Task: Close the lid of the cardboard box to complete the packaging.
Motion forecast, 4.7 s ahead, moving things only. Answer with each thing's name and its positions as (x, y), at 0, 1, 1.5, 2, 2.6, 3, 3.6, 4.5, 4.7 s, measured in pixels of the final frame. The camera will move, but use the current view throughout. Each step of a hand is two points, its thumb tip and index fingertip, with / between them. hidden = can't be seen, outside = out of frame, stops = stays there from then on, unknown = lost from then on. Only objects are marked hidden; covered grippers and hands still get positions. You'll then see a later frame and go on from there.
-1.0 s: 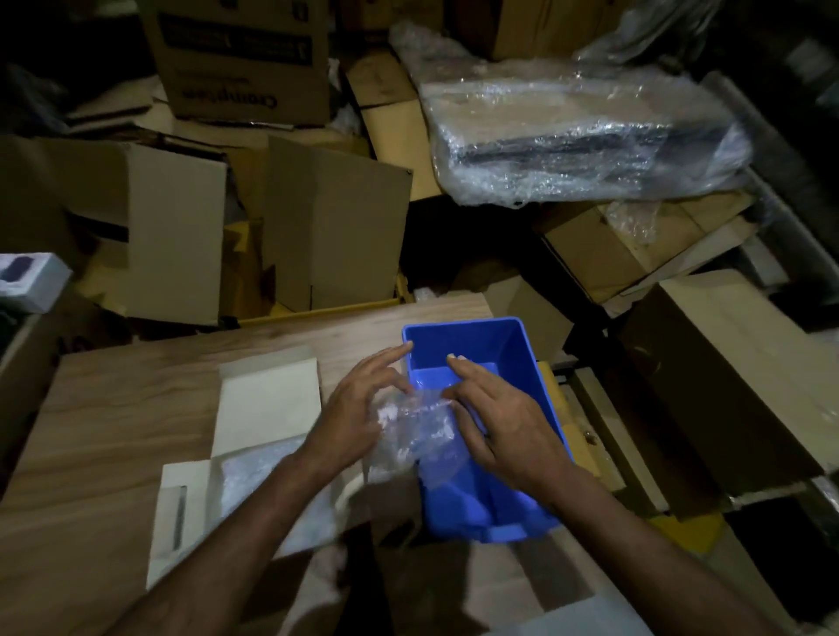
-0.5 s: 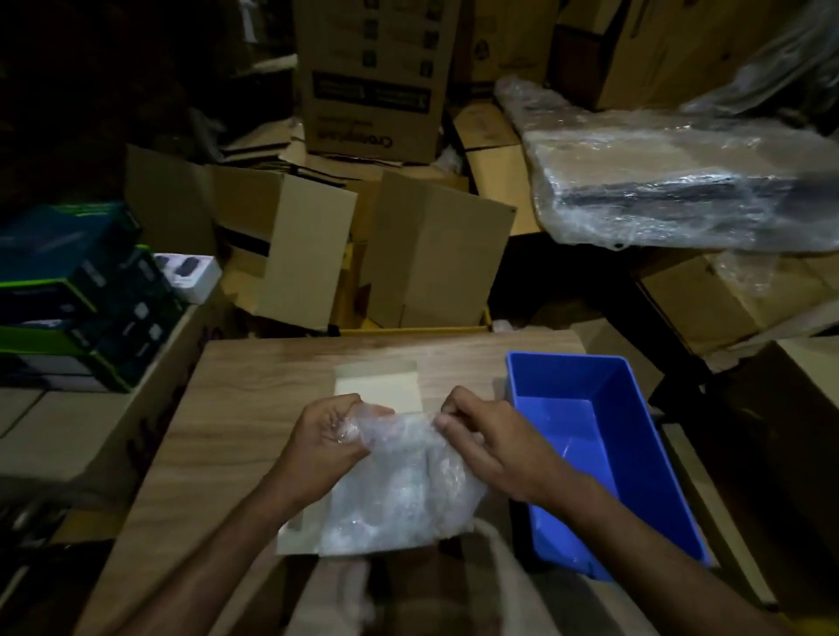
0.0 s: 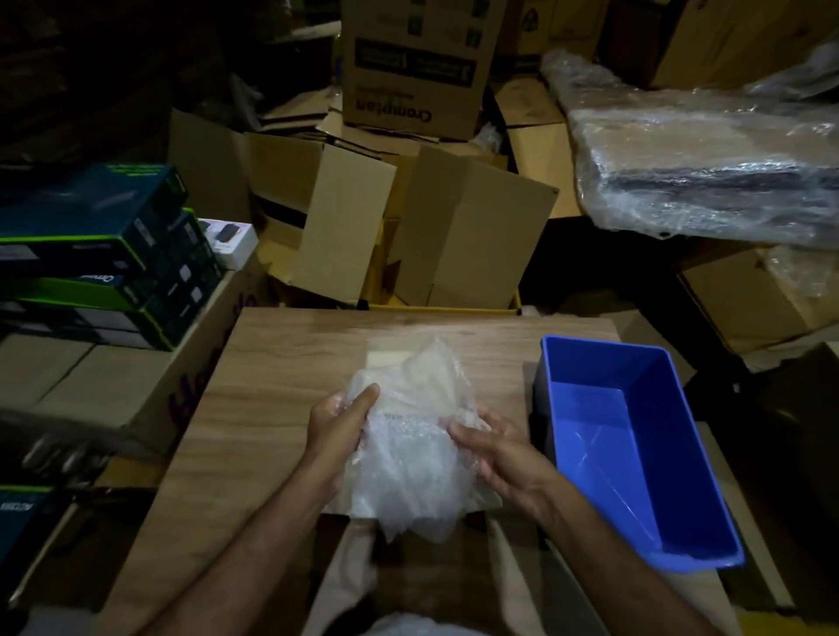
clear bubble wrap sheet: (412, 443) (409, 467) stops
left hand: (378, 388)/(376, 401) (369, 464)/(349, 456) (353, 445)/(334, 415) (386, 469)/(371, 427) (412, 494)/(370, 420) (415, 501)/(387, 420) (395, 471)/(395, 422) (411, 507)/(384, 426) (410, 505)/(395, 428)
right hand: (448, 424)/(445, 407) (467, 436)/(482, 447) (458, 446)/(474, 418) (434, 457)/(448, 415) (405, 494)/(436, 418) (412, 499)/(430, 422) (450, 465)/(438, 426) (423, 505)/(425, 428) (427, 485)/(428, 419)

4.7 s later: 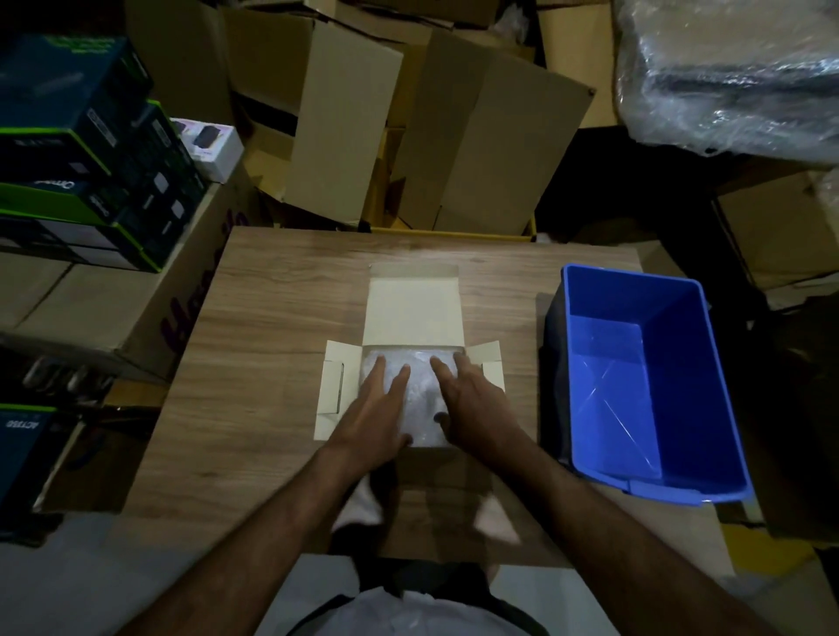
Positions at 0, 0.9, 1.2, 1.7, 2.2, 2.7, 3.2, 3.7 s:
left hand: (416, 434)/(401, 359) (391, 401)/(376, 364) (398, 414)/(386, 379) (399, 357)/(392, 306) (398, 280)/(384, 225) (385, 375)/(394, 338) (378, 442)/(387, 425) (375, 452)/(386, 432)
right hand: (434, 416)/(437, 351) (430, 415)/(440, 370) (421, 425)/(428, 396) (428, 360)/(440, 313) (430, 312)/(453, 240) (434, 382)/(436, 343) (441, 449)/(440, 425) (440, 470)/(438, 436)

